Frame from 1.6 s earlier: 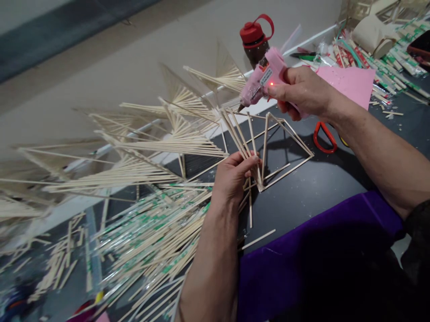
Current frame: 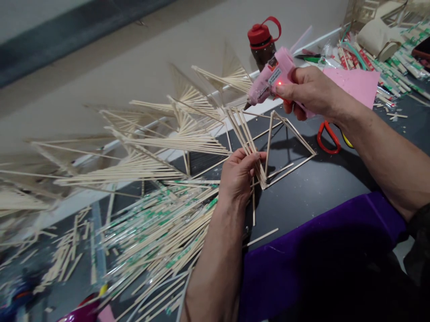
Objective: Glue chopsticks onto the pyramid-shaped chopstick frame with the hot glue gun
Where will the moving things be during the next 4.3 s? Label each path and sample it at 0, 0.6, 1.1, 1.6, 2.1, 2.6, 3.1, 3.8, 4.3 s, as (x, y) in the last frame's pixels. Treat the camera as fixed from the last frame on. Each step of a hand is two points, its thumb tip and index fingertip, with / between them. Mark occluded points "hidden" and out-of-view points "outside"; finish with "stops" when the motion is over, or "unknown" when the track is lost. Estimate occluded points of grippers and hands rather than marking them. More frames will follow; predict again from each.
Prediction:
pink hot glue gun: (277, 77) (277, 73) (280, 65) (302, 154) (301, 161) (305, 158) stops
left hand: (264, 154)/(256, 155) (265, 154)/(256, 155) (264, 154)/(258, 152) (262, 152)/(258, 156) (262, 153)/(259, 159) (265, 157)/(262, 159) (267, 164)/(263, 165) (270, 161)/(265, 162) (269, 161)/(265, 162)
right hand: (272, 91)/(282, 99) (270, 86)/(282, 97) (278, 75)/(292, 98) (302, 170)/(317, 178) (298, 176)/(311, 178) (302, 175)/(313, 178) (303, 176)/(314, 179) stops

